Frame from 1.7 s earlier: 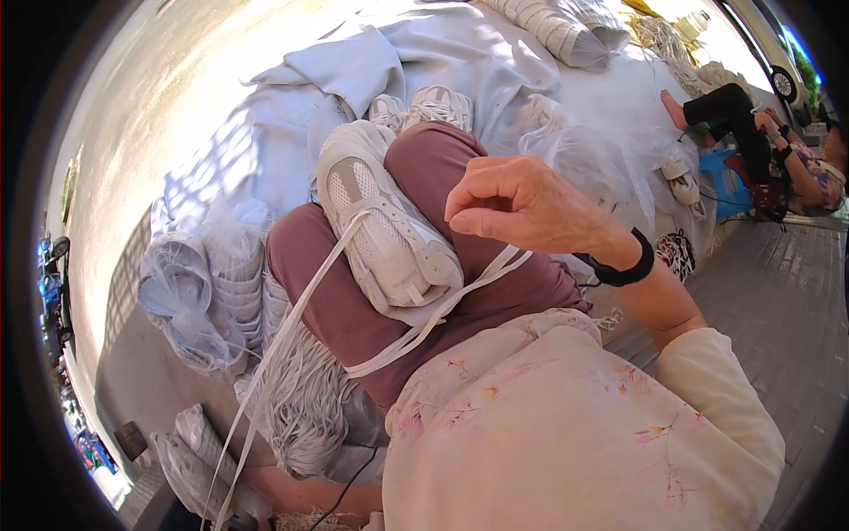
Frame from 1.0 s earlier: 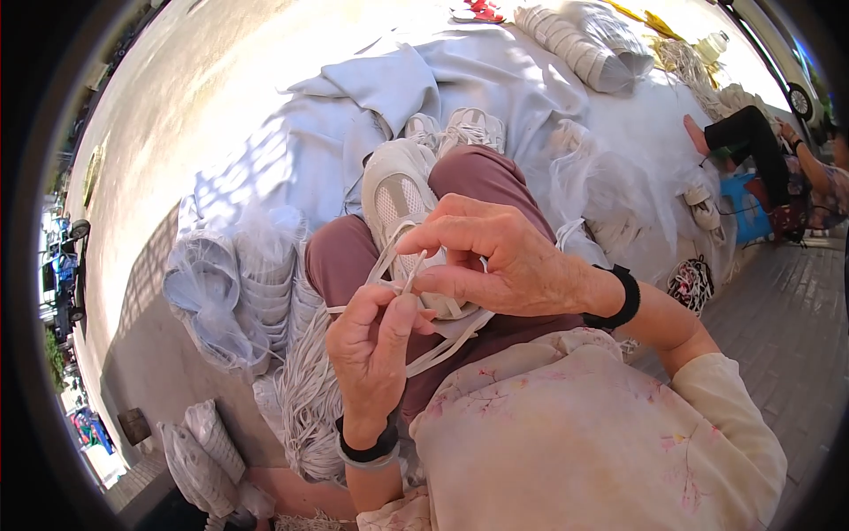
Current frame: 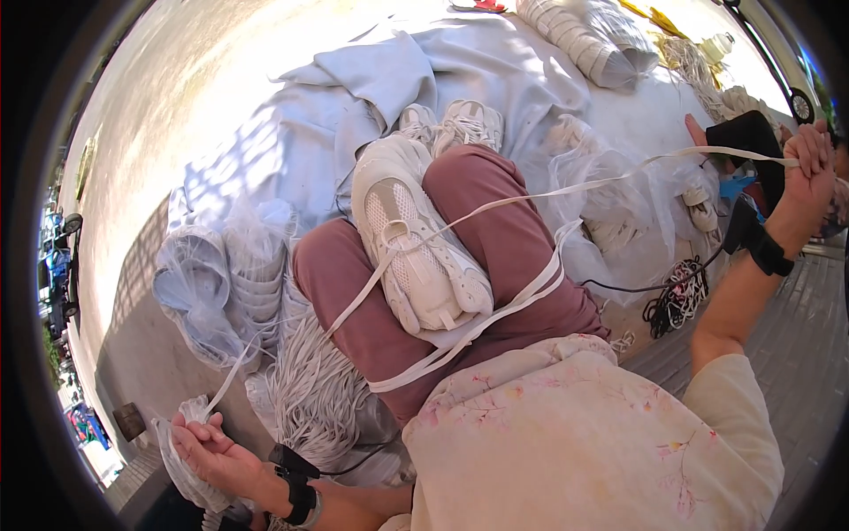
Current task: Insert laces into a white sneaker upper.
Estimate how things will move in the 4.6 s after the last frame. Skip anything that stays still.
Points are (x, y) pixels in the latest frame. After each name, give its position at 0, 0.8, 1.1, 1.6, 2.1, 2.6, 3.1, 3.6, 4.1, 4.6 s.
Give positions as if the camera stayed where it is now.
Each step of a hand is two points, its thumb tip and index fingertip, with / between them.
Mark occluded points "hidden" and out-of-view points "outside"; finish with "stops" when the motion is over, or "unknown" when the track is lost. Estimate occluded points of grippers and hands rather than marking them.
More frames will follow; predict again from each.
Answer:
white flat shoelace: (402, 248) (402, 236) (398, 237) (402, 233) (398, 236) (397, 234) (398, 236) (397, 236) (402, 231) (407, 228)
left hand: (180, 423)/(183, 404) (372, 264)/(370, 268) (368, 258)/(363, 267) (310, 264)/(304, 242) (363, 273)/(367, 277) (360, 250)/(364, 253) (362, 246)/(363, 251) (371, 244)/(367, 252) (372, 243)/(366, 247) (408, 253)/(373, 231)
right hand: (822, 129)/(815, 117) (434, 224)/(436, 222) (441, 226)/(448, 224) (469, 200)/(462, 168) (487, 202)/(484, 195) (434, 220)/(440, 218) (427, 222)/(434, 220) (418, 220)/(437, 217) (444, 269)/(441, 221) (453, 257)/(443, 221)

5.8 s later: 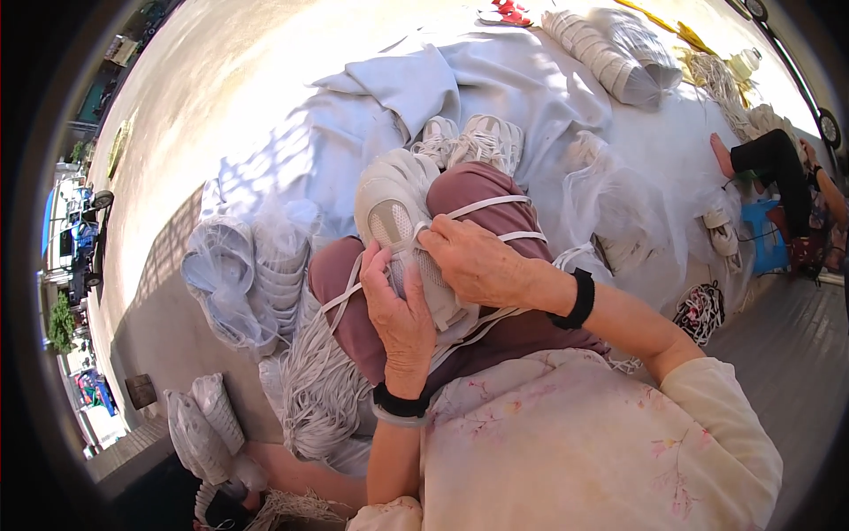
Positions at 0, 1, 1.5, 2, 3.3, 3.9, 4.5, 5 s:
white flat shoelace: (406, 247) (419, 249) (409, 258) (419, 229) (421, 252) (417, 253) (411, 248) (401, 250)
white mesh sneaker upper: (409, 250) (418, 247) (412, 252) (421, 232) (416, 245) (417, 250) (420, 248) (408, 231)
left hand: (412, 269)/(385, 248) (419, 265)/(404, 270) (412, 275)/(400, 275) (424, 248)/(410, 249) (428, 263)/(418, 265) (402, 279)/(398, 280) (405, 287)/(383, 254) (399, 278)/(377, 239)
right hand: (449, 268)/(429, 247) (467, 277)/(450, 260) (452, 283)/(437, 266) (464, 248)/(446, 231) (459, 272)/(445, 261) (453, 288)/(438, 246) (424, 411)/(430, 400) (413, 260)/(418, 247)

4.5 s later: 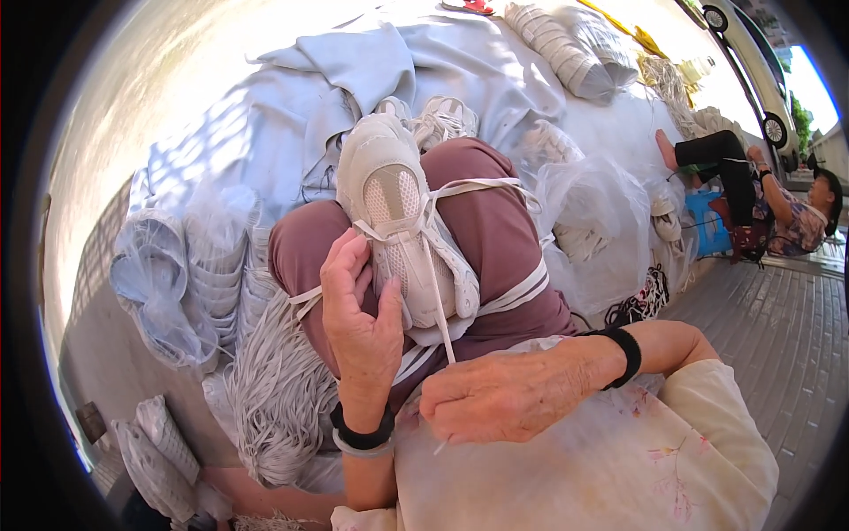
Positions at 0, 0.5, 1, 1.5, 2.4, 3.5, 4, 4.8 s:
white flat shoelace: (414, 231) (387, 235) (382, 233) (378, 237) (382, 234) (362, 229) (382, 234) (358, 238)
white mesh sneaker upper: (405, 232) (391, 213) (389, 210) (388, 213) (390, 218) (387, 202) (391, 218) (379, 217)
left hand: (392, 279)/(365, 240) (384, 268)/(360, 221) (376, 263)/(362, 221) (358, 264)/(365, 224) (358, 262)/(366, 234) (364, 256)/(364, 239) (363, 251)/(357, 235) (425, 304)/(371, 258)
right hand: (451, 425)/(454, 411) (402, 246)/(408, 231) (396, 252)/(406, 229) (396, 245)/(406, 232) (397, 240)/(407, 232) (386, 254)/(382, 242) (406, 272)/(414, 263) (395, 263)/(377, 244)

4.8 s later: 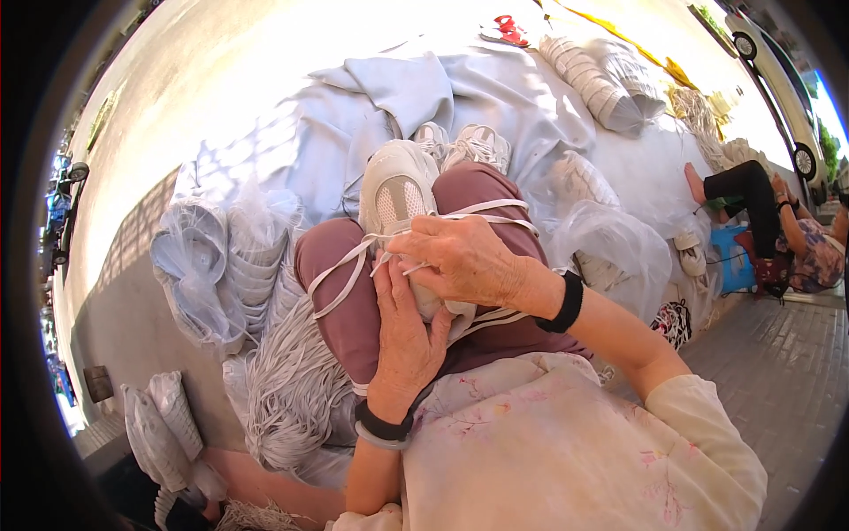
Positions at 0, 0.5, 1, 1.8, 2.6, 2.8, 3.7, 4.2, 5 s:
white flat shoelace: (385, 240) (385, 235) (449, 242) (450, 248) (419, 243) (424, 240) (422, 236) (418, 233) (413, 235)
white mesh sneaker upper: (406, 226) (412, 221) (418, 225) (418, 225) (416, 234) stops
left hand: (439, 306)/(395, 259) (380, 314)/(389, 307) (429, 233)/(482, 251) (498, 365)/(498, 366) (379, 237)/(382, 240) (381, 235)/(380, 239) (480, 335)/(475, 346) (450, 326)/(459, 328) (455, 327)/(470, 333)
right hand: (414, 264)/(400, 246) (392, 273)/(412, 268) unknown

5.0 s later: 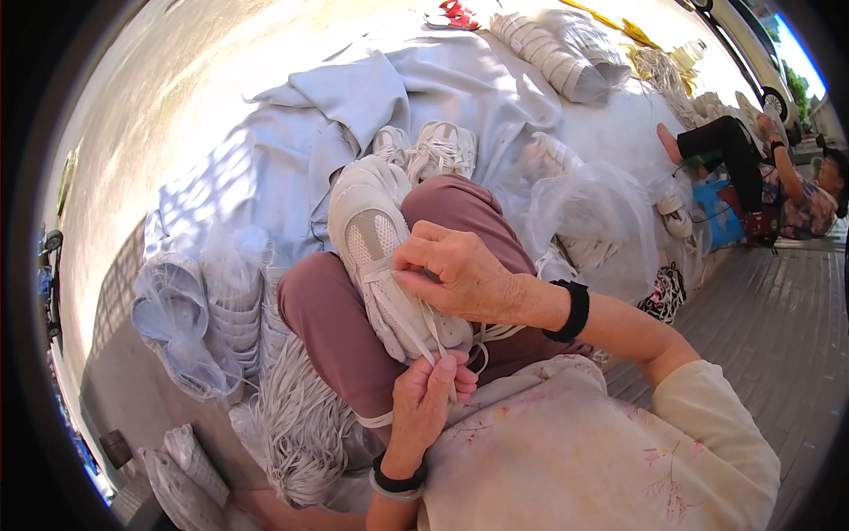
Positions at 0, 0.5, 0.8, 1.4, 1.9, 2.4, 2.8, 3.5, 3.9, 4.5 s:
white flat shoelace: (385, 273) (394, 272) (389, 273) (393, 272) (396, 270) (392, 275) (388, 277) (372, 314) (373, 323) (320, 406)
left hand: (447, 358)/(463, 359) (446, 358)/(465, 358) (436, 368)/(447, 370) (417, 367)/(431, 374) (412, 398)/(419, 404) (437, 441)/(439, 445) (391, 457)/(399, 467) (297, 473)/(319, 488) outside unknown
right hand: (406, 282)/(406, 269) (423, 266)/(424, 259) (413, 256)/(406, 248) (425, 255)/(415, 246) (421, 252)/(406, 245) (428, 250)/(424, 245) (437, 249)/(439, 252) (518, 322)/(513, 334) (493, 325)/(483, 333) (421, 365)/(420, 370)

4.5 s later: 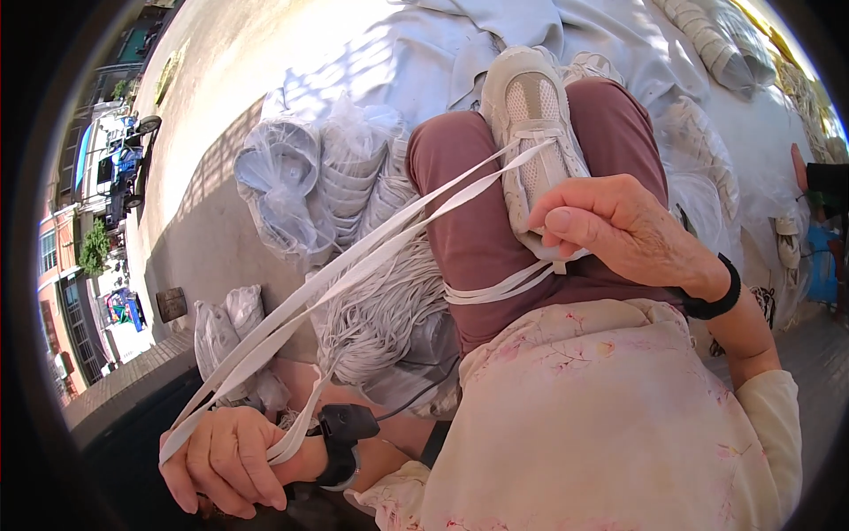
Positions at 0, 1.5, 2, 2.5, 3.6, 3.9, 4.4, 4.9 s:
white flat shoelace: (438, 202) (529, 187) (533, 180) (548, 163) (538, 145) (538, 146) (535, 147) (530, 148)
left hand: (168, 474)/(201, 502) (503, 198)/(520, 197) (542, 232)/(536, 246) (543, 322)/(538, 319) (188, 402)/(185, 389) (176, 437)/(172, 425) (398, 173)/(412, 162) (477, 153)/(471, 156)
right hand: (551, 217)/(542, 234) (511, 381)/(531, 367) (575, 264)/(561, 266) (581, 178)/(557, 195) (717, 97)/(714, 98) (708, 91)/(706, 91) (625, 141)/(610, 129) (614, 143)/(602, 127)

